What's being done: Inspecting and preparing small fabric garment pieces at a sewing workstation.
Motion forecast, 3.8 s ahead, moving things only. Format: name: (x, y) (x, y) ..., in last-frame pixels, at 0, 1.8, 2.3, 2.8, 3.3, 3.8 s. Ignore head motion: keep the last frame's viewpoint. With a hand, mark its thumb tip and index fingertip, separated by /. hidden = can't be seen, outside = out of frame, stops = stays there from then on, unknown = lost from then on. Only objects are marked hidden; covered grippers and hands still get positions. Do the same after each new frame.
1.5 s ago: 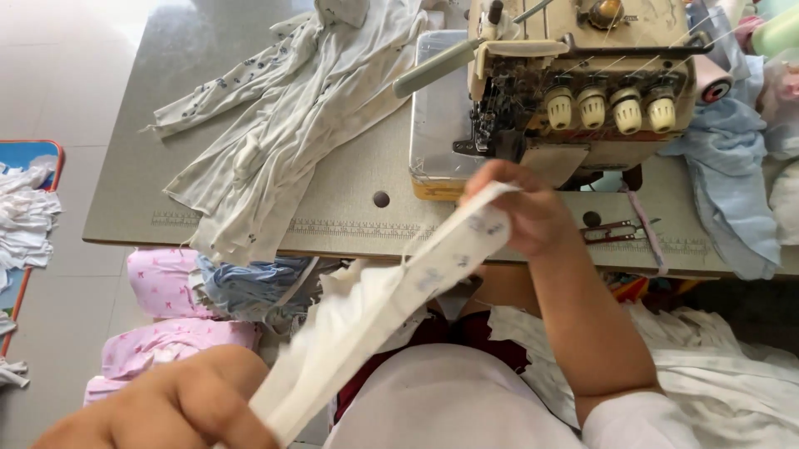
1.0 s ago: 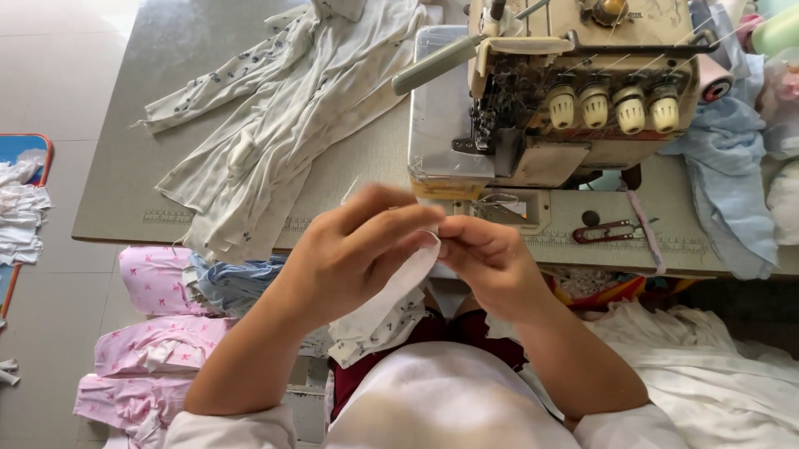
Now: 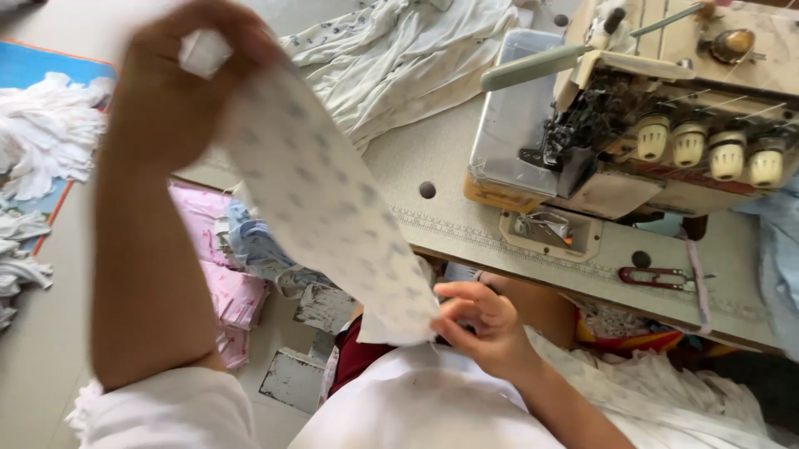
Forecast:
white floral-print baby garment: (337, 212) (492, 188) (486, 191) (487, 197) (498, 184) (500, 183)
right hand: (438, 327)/(439, 303) (537, 224)/(538, 220) (490, 279)/(489, 271) (494, 308)/(523, 324) (506, 273)/(504, 277) (519, 278)/(522, 275)

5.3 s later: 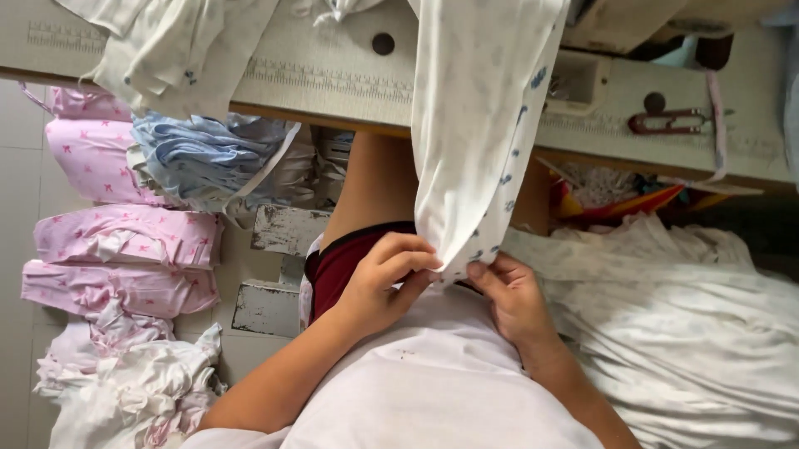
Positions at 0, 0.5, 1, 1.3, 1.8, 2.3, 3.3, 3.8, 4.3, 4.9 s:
white floral-print baby garment: (481, 112) (493, 174) (482, 157) (473, 106) outside outside outside hidden hidden hidden
left hand: (436, 273)/(440, 268) (478, 362)/(493, 363) (431, 250)/(445, 268) (462, 204)/(427, 141) (473, 6)/outside outside (376, 13)/(363, 24) outside outside (337, 37)/(325, 12)
right hand: (467, 268)/(466, 263) (481, 351)/(485, 337) (472, 376)/(475, 363) (483, 391)/(485, 387) (496, 229)/(514, 210) (534, 57)/(550, 13) (550, 102)/outside unknown

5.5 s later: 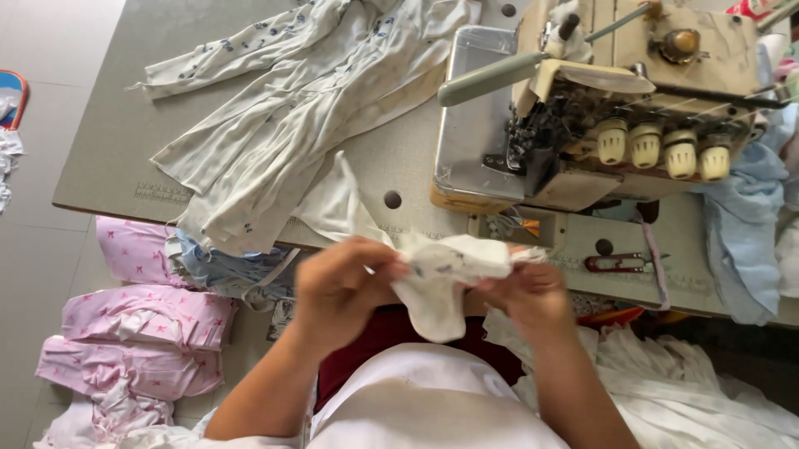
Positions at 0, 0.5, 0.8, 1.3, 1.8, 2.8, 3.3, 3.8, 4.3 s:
white blue-flowered fabric panel: (431, 274) (425, 324) (437, 435) (394, 231) (437, 269) (431, 235) stops
white floral panel with sleeves: (300, 106) (300, 106) (300, 106) (300, 106) (300, 106) outside (251, 335) (366, 314) (423, 297)
left hand: (404, 269)/(405, 266) (252, 296)/(262, 289) (216, 443)/(241, 433) (512, 214)/(523, 199) (498, 188)/(496, 161) outside (187, 406)/(213, 298) unknown
right hand: (468, 284)/(486, 276) (592, 329)/(654, 315) outside (557, 214)/(520, 236) (464, 303)/(474, 320) (495, 328)/(482, 323) (378, 398)/(365, 387) (687, 270)/(670, 263) (536, 266)/(533, 248)

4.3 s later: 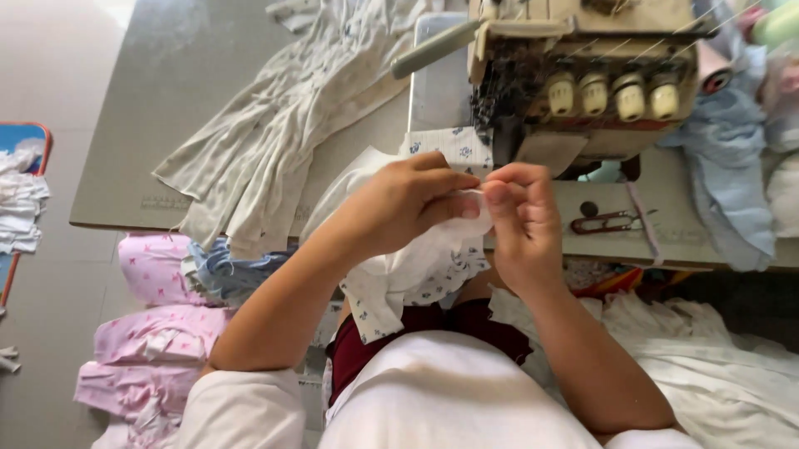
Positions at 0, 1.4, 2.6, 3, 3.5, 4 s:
white blue-flowered fabric panel: (449, 147) (360, 180) (338, 184) (355, 167) (373, 209) (414, 224)
white floral panel with sleeves: (399, 256) (444, 200) (416, 163) (394, 134) (378, 202) (419, 237)
left hand: (474, 214)/(477, 188) (464, 102)/(456, 108) (421, 230)/(432, 215) (435, 142)/(446, 120) (453, 270)/(446, 229) (446, 245)/(472, 269)
right hand: (484, 199)/(484, 187) (486, 227)/(484, 224) (475, 260)/(476, 258) (482, 164)/(501, 164) (485, 180)/(460, 177) (526, 336)/(532, 233)

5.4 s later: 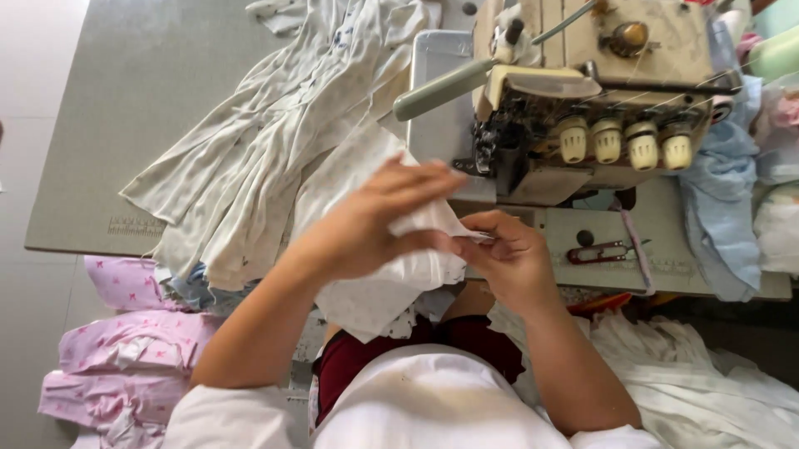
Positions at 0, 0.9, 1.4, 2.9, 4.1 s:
white blue-flowered fabric panel: (375, 274) (374, 308) (323, 296) (437, 293) (420, 184)
white floral panel with sleeves: (375, 256) (374, 308) (317, 297) (442, 287) (419, 173)
left hand: (440, 230)/(450, 181) (346, 348)/(368, 328) (267, 253)/(267, 228) (454, 201)/(462, 186) unknown
right hand: (461, 247)/(475, 225) (409, 300)/(403, 294) (387, 331)/(387, 317) (481, 360)/(478, 353) (488, 190)/(495, 199)

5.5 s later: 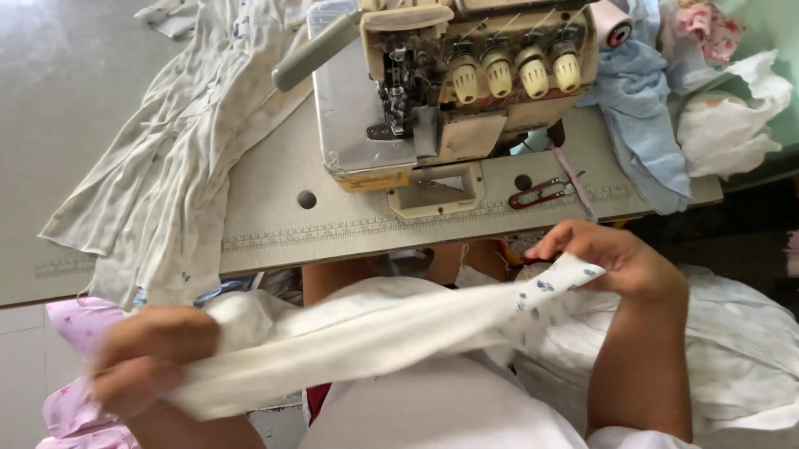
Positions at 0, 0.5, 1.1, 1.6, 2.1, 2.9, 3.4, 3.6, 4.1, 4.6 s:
white blue-flowered fabric panel: (375, 331) (382, 314) (327, 294) (292, 333) (205, 339) (97, 325) (356, 249) (377, 276) (371, 221) (356, 172)
white floral panel with sleeves: (375, 331) (382, 314) (327, 294) (291, 326) (197, 342) (97, 325) (356, 249) (377, 276) (371, 221) (356, 172)
left hand: (176, 358)/(198, 356) (373, 299)/(394, 277) (262, 413)/(239, 413) (317, 289)/(312, 253) (110, 326)/(89, 323) outside (368, 140)/(347, 130) (373, 160)/(373, 148) (363, 99)/(360, 78) (281, 33)/(277, 55)
right hand: (570, 286)/(557, 277) (408, 301)/(386, 273) (390, 237)/(388, 228) (345, 284)/(331, 272) (250, 359)/(251, 324) (293, 344)/(293, 340) (407, 325)/(398, 317) (416, 339)/(407, 334) (419, 293)/(410, 287) (412, 222)/(409, 224)

